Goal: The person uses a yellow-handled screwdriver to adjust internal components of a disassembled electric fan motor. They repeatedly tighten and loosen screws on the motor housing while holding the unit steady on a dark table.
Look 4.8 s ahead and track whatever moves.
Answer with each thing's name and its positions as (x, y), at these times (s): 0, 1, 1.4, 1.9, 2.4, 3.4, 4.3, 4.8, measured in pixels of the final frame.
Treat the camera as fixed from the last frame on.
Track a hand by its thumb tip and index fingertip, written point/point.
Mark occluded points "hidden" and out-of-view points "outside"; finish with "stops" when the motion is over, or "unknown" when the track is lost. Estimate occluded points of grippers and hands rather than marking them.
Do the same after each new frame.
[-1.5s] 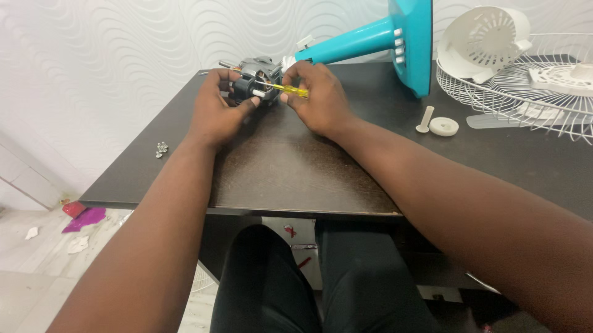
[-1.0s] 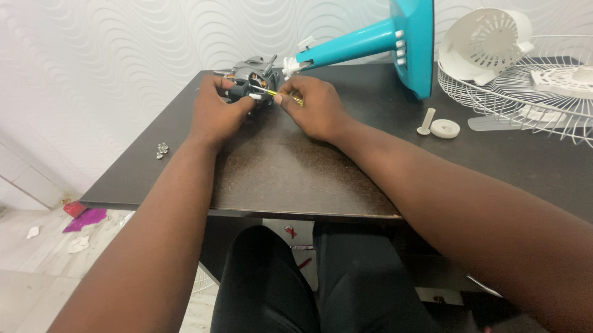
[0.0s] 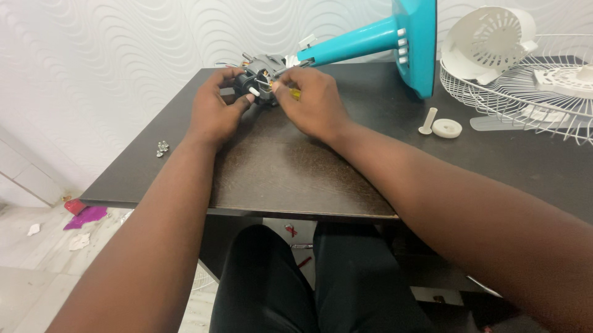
yellow-handled screwdriver: (291, 92) (284, 88) (283, 87) (281, 89) (282, 90) (279, 106) (267, 106) (267, 106)
left hand: (252, 100)/(240, 74) (252, 101)/(239, 72) (252, 100)/(239, 71) (253, 100)/(241, 71) (254, 102)/(242, 72) (238, 77)/(238, 77) (239, 85)/(240, 77) (239, 86)/(240, 77)
right hand: (275, 86)/(278, 81) (279, 91)/(280, 68) (278, 92)/(278, 69) (282, 96)/(277, 67) (287, 100)/(278, 72) (269, 109)/(278, 102) (274, 101)/(273, 95) (273, 102)/(274, 91)

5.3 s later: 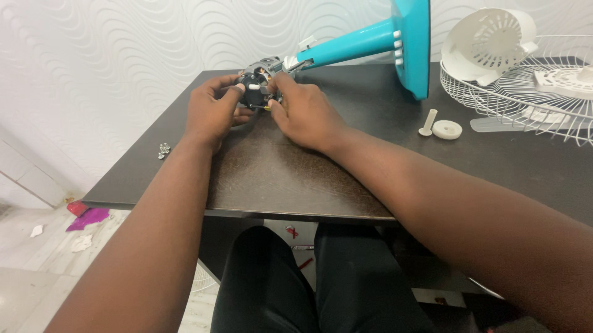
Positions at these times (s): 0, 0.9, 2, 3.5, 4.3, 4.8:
right hand: (273, 107)/(273, 91) (269, 103)/(272, 84) (269, 114)/(265, 82) (267, 112)/(268, 82) (271, 112)/(264, 78) (269, 109)/(267, 76)

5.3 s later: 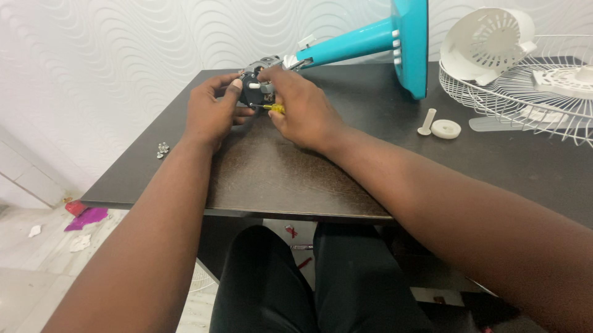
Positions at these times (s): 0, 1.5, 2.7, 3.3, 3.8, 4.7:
yellow-handled screwdriver: (273, 108) (272, 108) (286, 100) (283, 104) (283, 106) (277, 105)
left hand: (238, 83)/(242, 75) (238, 81)/(242, 73) (258, 88)/(258, 80) (247, 79)/(238, 64) (243, 72)/(235, 82) (246, 73)/(238, 84)
right hand: (271, 113)/(264, 77) (268, 114)/(260, 80) (284, 103)/(287, 84) (277, 106)/(282, 87) (274, 106)/(279, 86) (277, 110)/(270, 77)

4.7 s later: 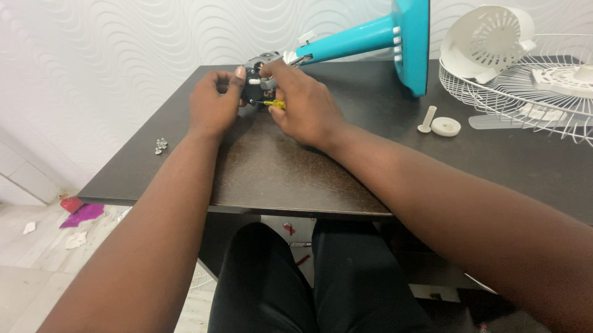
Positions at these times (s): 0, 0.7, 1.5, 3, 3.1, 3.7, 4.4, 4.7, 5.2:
yellow-handled screwdriver: (274, 104) (278, 107) (272, 105) (272, 104) (273, 104) (277, 106) (283, 96) stops
left hand: (244, 71)/(235, 83) (244, 71)/(235, 82) (242, 71)/(235, 82) (242, 71)/(234, 81) (243, 71)/(235, 82) (243, 73)/(234, 84) (261, 97)/(252, 81) (252, 85)/(255, 79) (223, 84)/(228, 77)
right hand: (274, 108)/(267, 75) (272, 104)/(272, 76) (274, 110)/(257, 68) (271, 107)/(259, 59) (268, 109)/(257, 61) (266, 105)/(267, 64) (282, 99)/(285, 73) (283, 95)/(288, 71) (279, 97)/(282, 84)

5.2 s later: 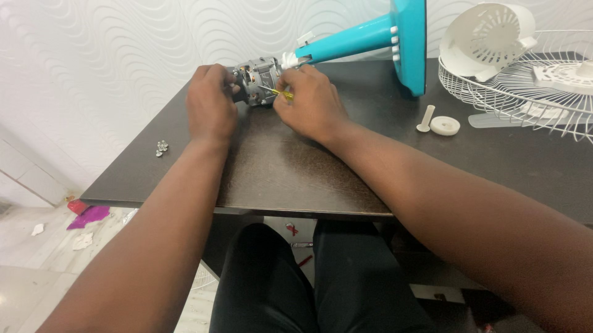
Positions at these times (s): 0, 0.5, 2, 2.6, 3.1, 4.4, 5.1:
yellow-handled screwdriver: (282, 93) (285, 92) (277, 106) (272, 107) (272, 107) (276, 110) (272, 107)
left hand: (223, 86)/(229, 79) (247, 89)/(228, 78) (236, 75)/(230, 86) stops
right hand: (280, 99)/(282, 86) (284, 97)/(289, 88) (271, 107)/(275, 100) (273, 112)/(265, 80) (270, 111)/(262, 79) (270, 109)/(268, 80) (266, 110)/(259, 76)

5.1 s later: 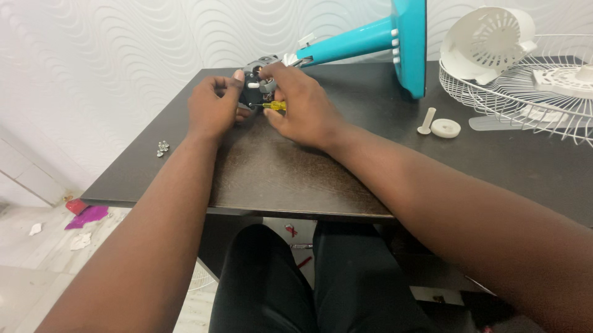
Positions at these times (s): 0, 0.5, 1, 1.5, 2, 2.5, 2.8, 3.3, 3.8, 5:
yellow-handled screwdriver: (273, 105) (273, 106) (274, 108) (280, 106) (281, 93) stops
left hand: (241, 72)/(234, 86) (242, 73)/(235, 87) (241, 72)/(234, 87) (257, 82)/(238, 81) (250, 91)/(234, 78) (255, 93)/(235, 78) (254, 92)/(236, 78) (248, 89)/(237, 80) stops
right hand: (267, 109)/(261, 75) (269, 112)/(262, 76) (271, 111)/(266, 81) (277, 107)/(279, 94) (279, 101)/(281, 91) (277, 99)/(278, 89) (280, 98)/(279, 91) (281, 95)/(281, 94) (278, 91)/(277, 81) (280, 93)/(278, 71)

